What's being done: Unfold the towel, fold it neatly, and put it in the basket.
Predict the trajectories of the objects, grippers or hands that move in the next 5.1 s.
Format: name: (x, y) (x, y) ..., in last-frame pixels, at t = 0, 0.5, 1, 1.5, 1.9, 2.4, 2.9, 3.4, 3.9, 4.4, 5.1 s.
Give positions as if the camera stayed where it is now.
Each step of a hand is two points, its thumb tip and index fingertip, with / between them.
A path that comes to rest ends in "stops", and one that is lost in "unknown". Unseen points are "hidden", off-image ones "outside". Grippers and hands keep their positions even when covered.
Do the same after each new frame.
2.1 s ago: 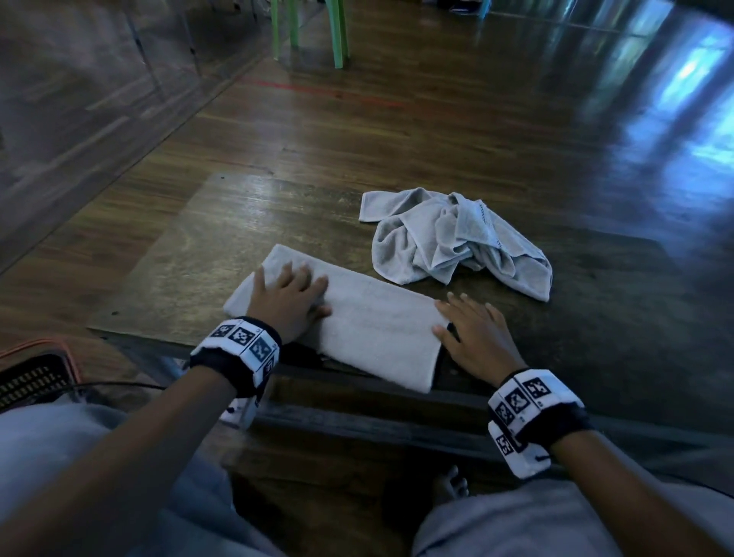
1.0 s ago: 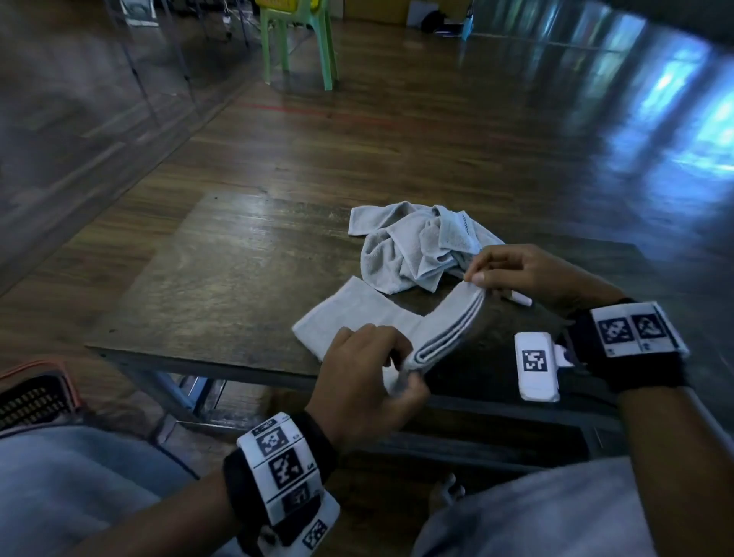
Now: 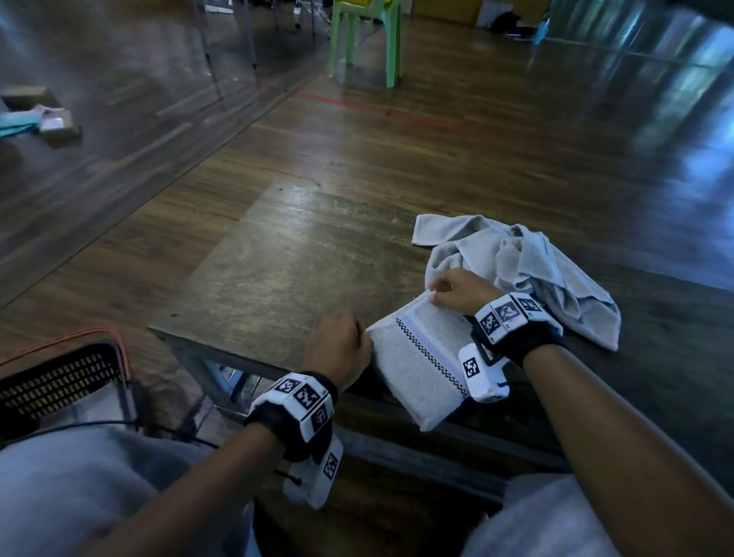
white towel with checkered stripe: (422, 358) (406, 393) (408, 392) (409, 384) (412, 387) (411, 388) (414, 386) (428, 388) hidden hidden (21, 460)
left hand: (367, 329)/(359, 333) (356, 332)/(361, 322) (370, 334)/(371, 333) (368, 326)/(370, 322) (397, 370)/(380, 357) (373, 353)/(359, 322) (365, 361)/(351, 332) (352, 338)/(344, 295) outside unknown
right hand: (432, 293)/(432, 292) (444, 346)/(441, 338) (447, 344)/(452, 339) (445, 333)/(443, 335) (426, 365)/(435, 338) (439, 365)/(450, 336) (443, 357)/(454, 360) (484, 337)/(488, 299) (276, 252)/(240, 200) outside (84, 422)/(82, 408)

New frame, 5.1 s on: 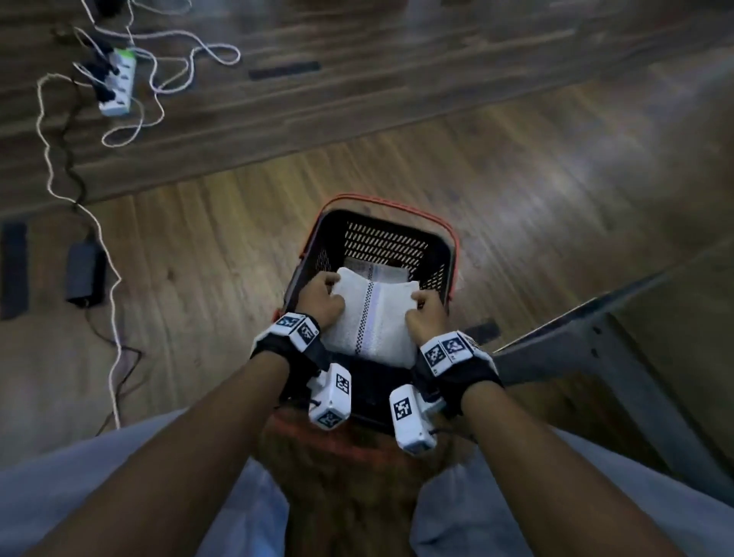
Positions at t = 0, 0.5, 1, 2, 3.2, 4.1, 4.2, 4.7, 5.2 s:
white towel with checkered stripe: (373, 316) (370, 283) (371, 280) (369, 317) hidden hidden hidden hidden hidden
left hand: (337, 296)/(339, 278) (340, 276)/(341, 261) (358, 277)/(352, 256) (364, 147)/(344, 152) unknown
right hand: (415, 315)/(413, 296) (401, 286)/(403, 270) (385, 292)/(396, 261) (455, 197)/(462, 199) unknown

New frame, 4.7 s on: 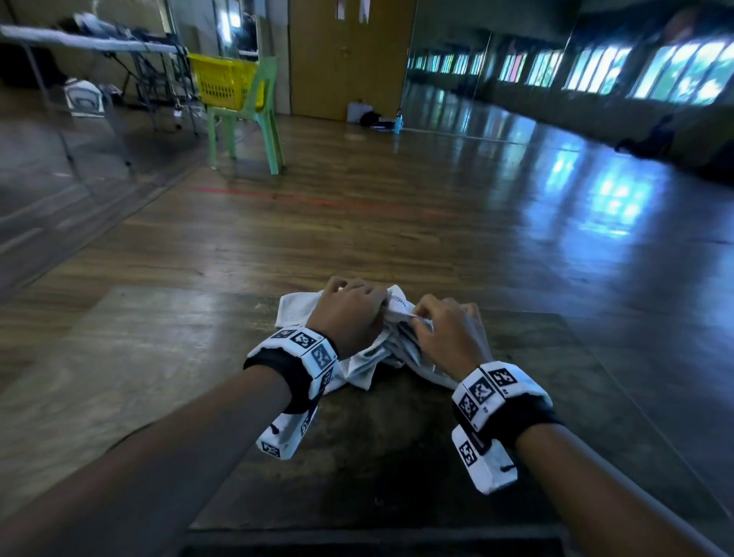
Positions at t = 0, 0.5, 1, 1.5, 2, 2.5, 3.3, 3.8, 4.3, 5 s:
white towel with checkered stripe: (396, 327) (313, 317) (193, 450) (219, 339) (164, 254) hidden (245, 227) (261, 425) (287, 414) (285, 423)
left hand: (384, 306)/(385, 301) (301, 128)/(282, 156) (162, 148)/(175, 176) (112, 267)/(113, 274) outside unknown
right hand: (415, 313)/(417, 316) (361, 140)/(361, 143) (201, 132)/(212, 126) (344, 9)/(339, 9) outside unknown

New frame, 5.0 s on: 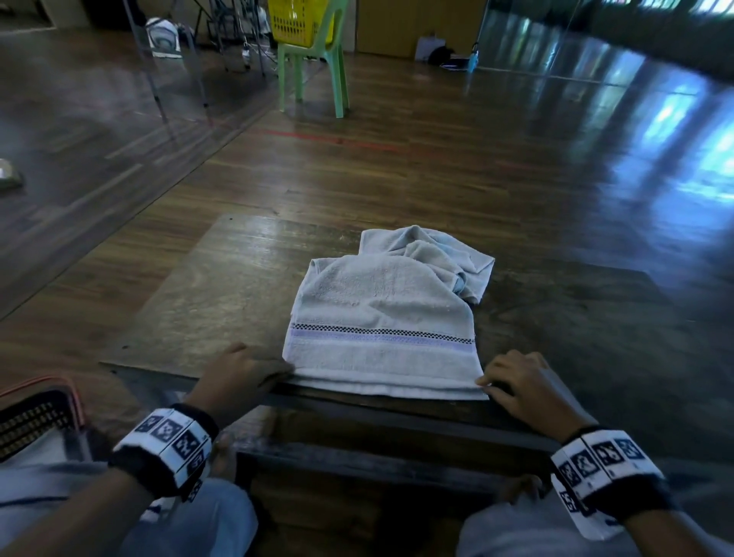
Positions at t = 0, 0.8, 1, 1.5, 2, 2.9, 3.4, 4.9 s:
white towel with checkered stripe: (382, 327) (381, 333) (381, 333) (396, 288) (393, 358) (386, 361) (386, 363) (388, 355)
left hand: (278, 379)/(289, 379) (283, 392)/(282, 388) (273, 393)/(279, 384) (258, 268)/(261, 265) (248, 215)/(255, 216) (295, 358)/(289, 360) (280, 391)/(281, 387) (284, 385)/(290, 380)
right hand: (485, 399)/(480, 391) (472, 419)/(466, 401) (479, 409)/(476, 402) (552, 288)/(540, 278) (554, 247)/(555, 244) (479, 369)/(478, 368) (495, 406)/(487, 394) (498, 411)/(487, 396)

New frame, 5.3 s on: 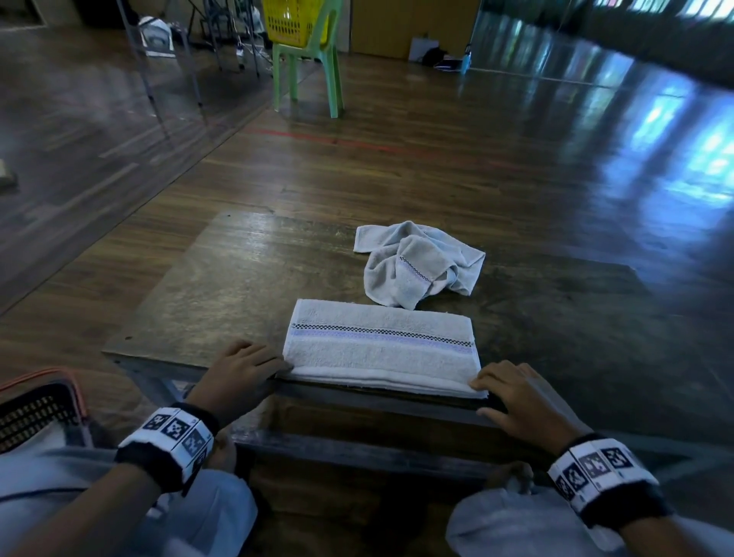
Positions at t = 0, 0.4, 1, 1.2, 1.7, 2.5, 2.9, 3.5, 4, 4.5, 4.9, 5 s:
white towel with checkered stripe: (382, 348) (393, 353) (382, 370) (381, 370) (375, 371) (379, 368) (358, 347) (341, 336) (374, 338) (368, 338) (353, 339) (350, 340)
left hand: (279, 385)/(287, 375) (275, 343)/(278, 340) (295, 308)/(301, 296) (332, 316)/(336, 309) (342, 316)/(339, 319) (296, 318)/(305, 310) (328, 344)/(317, 319) (408, 427)/(410, 395) (430, 399)/(420, 389) (340, 335)/(335, 346) (299, 324)/(295, 336) (297, 326)/(290, 338)
right hand: (480, 425)/(472, 391) (510, 353)/(508, 352) (470, 324)/(461, 318) (426, 316)/(420, 308) (407, 324)/(408, 327) (459, 327)/(459, 322) (422, 356)/(414, 340) (430, 329)/(429, 324) (456, 321)/(449, 311) (408, 290)/(402, 282) (348, 281)/(352, 285) (343, 283)/(348, 286)

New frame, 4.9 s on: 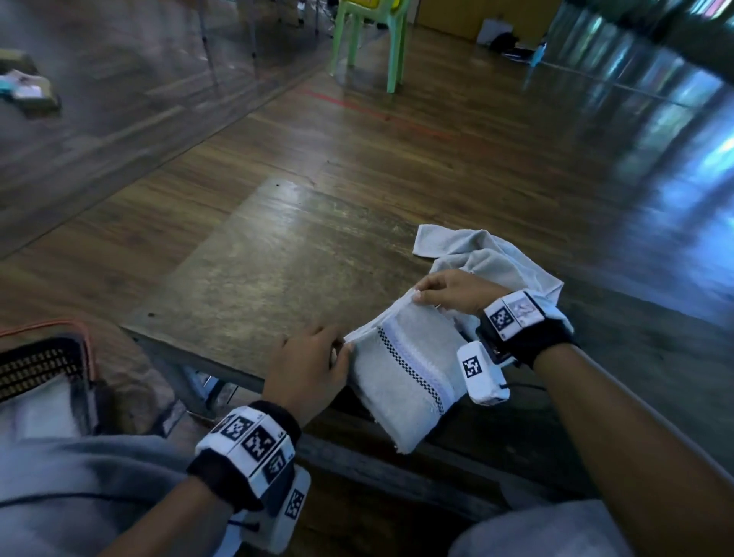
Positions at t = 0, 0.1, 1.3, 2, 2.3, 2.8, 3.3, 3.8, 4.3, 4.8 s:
white towel with checkered stripe: (409, 368) (405, 367) (404, 404) (403, 399) (398, 393) (401, 396) (392, 388) (409, 377) (194, 347) hidden
left hand: (352, 341)/(344, 353) (348, 341)/(338, 354) (352, 342)/(350, 345) (392, 398)/(389, 381) (393, 385)/(367, 351) (347, 362)/(334, 332) (347, 363)/(337, 344) (343, 352)/(352, 306) outside unknown
right hand: (411, 294)/(411, 298) (404, 295)/(406, 297) (433, 346)/(434, 345) (421, 363)/(420, 342) (411, 374)/(420, 333) (456, 358)/(452, 358) (430, 364)/(439, 371) (480, 350)/(478, 314) (382, 264)/(349, 190) unknown

